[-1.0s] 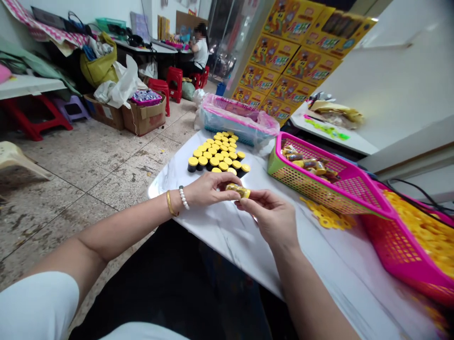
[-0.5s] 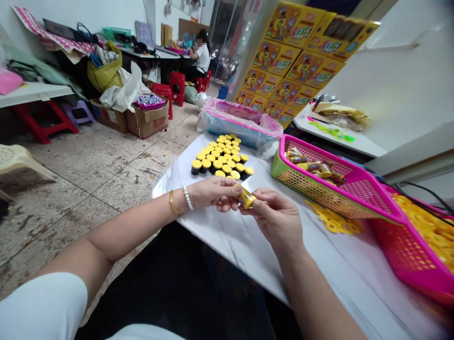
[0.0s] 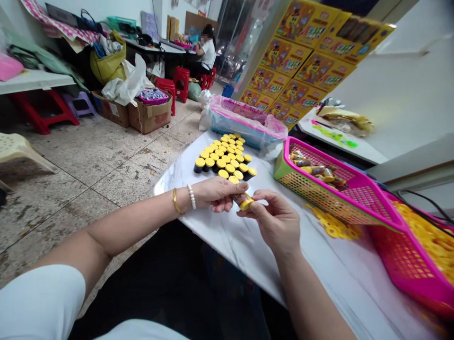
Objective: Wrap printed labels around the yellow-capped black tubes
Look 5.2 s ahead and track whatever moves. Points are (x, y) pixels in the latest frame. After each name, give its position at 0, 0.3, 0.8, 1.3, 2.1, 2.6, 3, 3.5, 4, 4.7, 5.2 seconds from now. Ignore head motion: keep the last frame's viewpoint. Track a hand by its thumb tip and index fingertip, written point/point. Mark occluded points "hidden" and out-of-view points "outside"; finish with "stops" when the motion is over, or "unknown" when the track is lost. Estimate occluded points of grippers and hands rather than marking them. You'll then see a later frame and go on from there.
yellow printed label sleeve: hidden hidden hidden hidden hidden hidden hidden (222, 182) (215, 190) (207, 204) (211, 202)
left hand: (255, 184)/(241, 204) (256, 184)/(242, 202) (256, 184)/(241, 201) (257, 188)/(242, 205) (263, 206)/(244, 209) (258, 196)/(241, 202) (254, 195)/(238, 198) (229, 188)/(217, 188) (214, 196)/(208, 192) (210, 199)/(202, 197) (208, 201)/(210, 206)
right hand: (250, 203)/(252, 198) (250, 204)/(253, 199) (239, 205)/(241, 201) (240, 206)/(238, 207) (289, 203)/(289, 198) (276, 211)/(275, 214) (274, 210)/(274, 213) (230, 189)/(226, 194) (217, 195)/(223, 179) (212, 196)/(211, 202) (217, 194)/(216, 213)

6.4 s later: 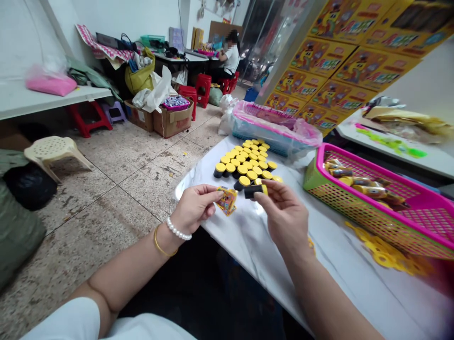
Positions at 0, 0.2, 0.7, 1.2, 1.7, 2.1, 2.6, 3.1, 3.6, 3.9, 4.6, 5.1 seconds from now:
yellow-capped black tube: (255, 192) (253, 193) (246, 197) (242, 198) (231, 199) (229, 200) (231, 198) (238, 199) (240, 198) (236, 198) (233, 208) (228, 201)
left hand: (225, 193)/(223, 195) (226, 190)/(223, 193) (228, 194)/(229, 193) (238, 199)/(232, 189) (243, 205)/(240, 196) (242, 197)/(236, 203) (237, 202)/(236, 197) (239, 191)/(231, 193) (243, 200)/(237, 200) (241, 199)/(235, 202) (237, 188)/(227, 210) (232, 182)/(228, 201)
right hand: (254, 191)/(260, 185) (262, 193)/(257, 187) (245, 199)/(254, 195) (237, 206)/(247, 195) (236, 207)/(236, 198) (231, 207)/(233, 198) (234, 206)/(238, 198) (235, 204)/(237, 194) (238, 207)/(239, 198) (232, 207)/(235, 199) (237, 212)/(239, 207) (237, 208)/(243, 203)

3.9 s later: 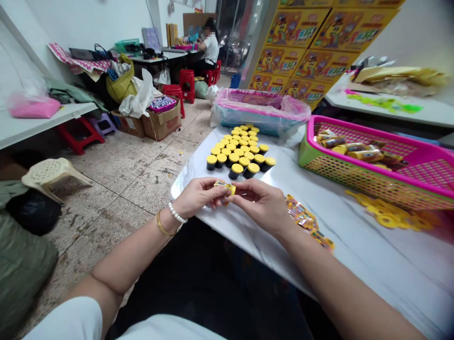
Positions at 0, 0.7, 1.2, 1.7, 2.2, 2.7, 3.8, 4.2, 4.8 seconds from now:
yellow-capped black tube: (226, 188) (227, 197) (224, 191) (225, 193) (226, 192) hidden hidden hidden hidden
yellow printed label sleeve: (223, 187) (225, 197) (222, 190) (224, 193) (224, 191) hidden hidden hidden hidden
yellow printed label sleeve: hidden hidden hidden hidden hidden (222, 198) (234, 195) (242, 191) (235, 191)
left hand: (233, 187)/(230, 192) (229, 177)/(223, 202) (223, 172)/(223, 193) (228, 179)/(224, 190) (224, 176)/(221, 187) (223, 181)/(221, 189) (232, 202)/(238, 203) (224, 190)/(228, 199) (232, 191)/(229, 194)

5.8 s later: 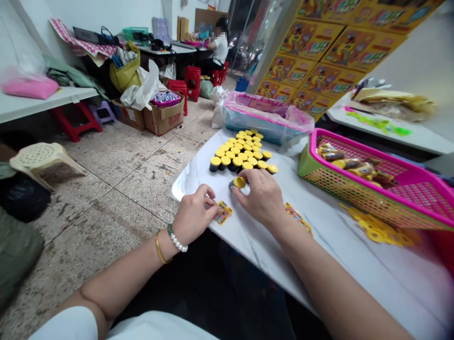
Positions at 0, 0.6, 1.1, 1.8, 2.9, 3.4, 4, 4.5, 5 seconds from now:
yellow-capped black tube: (238, 183) (236, 196) (241, 193) (245, 187) (247, 182) (244, 186) (240, 189) (240, 188) (236, 190)
yellow printed label sleeve: (223, 212) (222, 208) (224, 208) (232, 190) (229, 183) (228, 185) stops
left hand: (218, 209)/(217, 200) (219, 209)/(219, 202) (225, 208)/(219, 198) (230, 189)/(221, 190) (229, 183)/(229, 183) (225, 181)/(225, 185) (223, 181)/(220, 185) (217, 179)/(218, 185) (225, 179)/(221, 184)
right hand: (239, 184)/(239, 179) (237, 190)/(240, 187) (245, 186)/(246, 184) (240, 192)/(236, 192) (254, 181)/(255, 175) (250, 188)/(251, 180) (246, 192)/(247, 183) (246, 193)/(246, 183) (240, 196)/(242, 184)

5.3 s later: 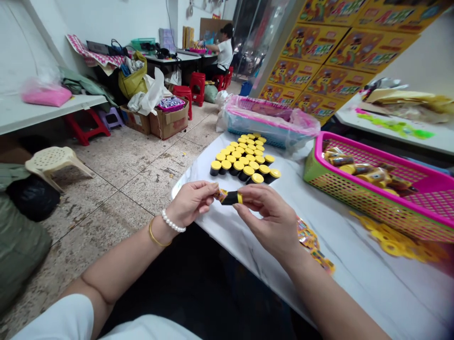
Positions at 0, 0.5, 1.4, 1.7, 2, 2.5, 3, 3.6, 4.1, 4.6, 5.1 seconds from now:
yellow-capped black tube: (232, 197) (235, 196) (235, 200) (240, 196) (239, 196) (232, 193) (235, 194) (236, 207) hidden hidden hidden
yellow printed label sleeve: (221, 195) (220, 193) (225, 199) (233, 194) (234, 196) (230, 193) (234, 193) (235, 205) hidden hidden hidden
yellow printed label sleeve: hidden hidden hidden hidden hidden hidden hidden hidden hidden (288, 220) (258, 220)
left hand: (224, 185)/(219, 194) (220, 186)/(218, 192) (239, 198)/(234, 196) (251, 193)/(248, 191) (244, 193)/(239, 195) (242, 202)/(244, 187) (241, 190)/(233, 194) (244, 189)/(238, 197) (246, 204)/(241, 192) (246, 206)/(243, 203) (243, 200)/(239, 200)
right hand: (238, 203)/(238, 194) (239, 199)/(245, 192) (240, 204)/(242, 190) (245, 199)/(245, 189) (242, 200)/(241, 189) (239, 194)/(240, 193) (244, 189)/(237, 192) (238, 210)/(240, 202) (371, 164)/(377, 156) (292, 221)/(291, 223) (262, 227)/(257, 231)

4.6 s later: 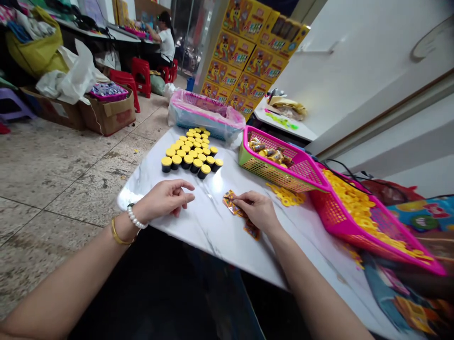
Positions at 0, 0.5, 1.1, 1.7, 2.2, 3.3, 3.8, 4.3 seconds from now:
yellow printed label sleeve: (230, 199) (208, 206) (208, 209) (202, 201) (200, 200) (184, 205) (169, 199) (172, 194)
left hand: (196, 197)/(194, 194) (193, 192)/(190, 192) (194, 194)/(190, 192) (200, 201)/(196, 207) (201, 200)/(194, 208) (178, 201)/(176, 209) (158, 194)/(154, 198) (162, 196)/(161, 200)
right hand: (232, 199)/(232, 201) (211, 211)/(209, 215) (209, 202)/(210, 207) (206, 198)/(205, 193) (203, 197)/(206, 202) (192, 199)/(191, 183) (176, 193)/(174, 178) (180, 195)/(178, 182)

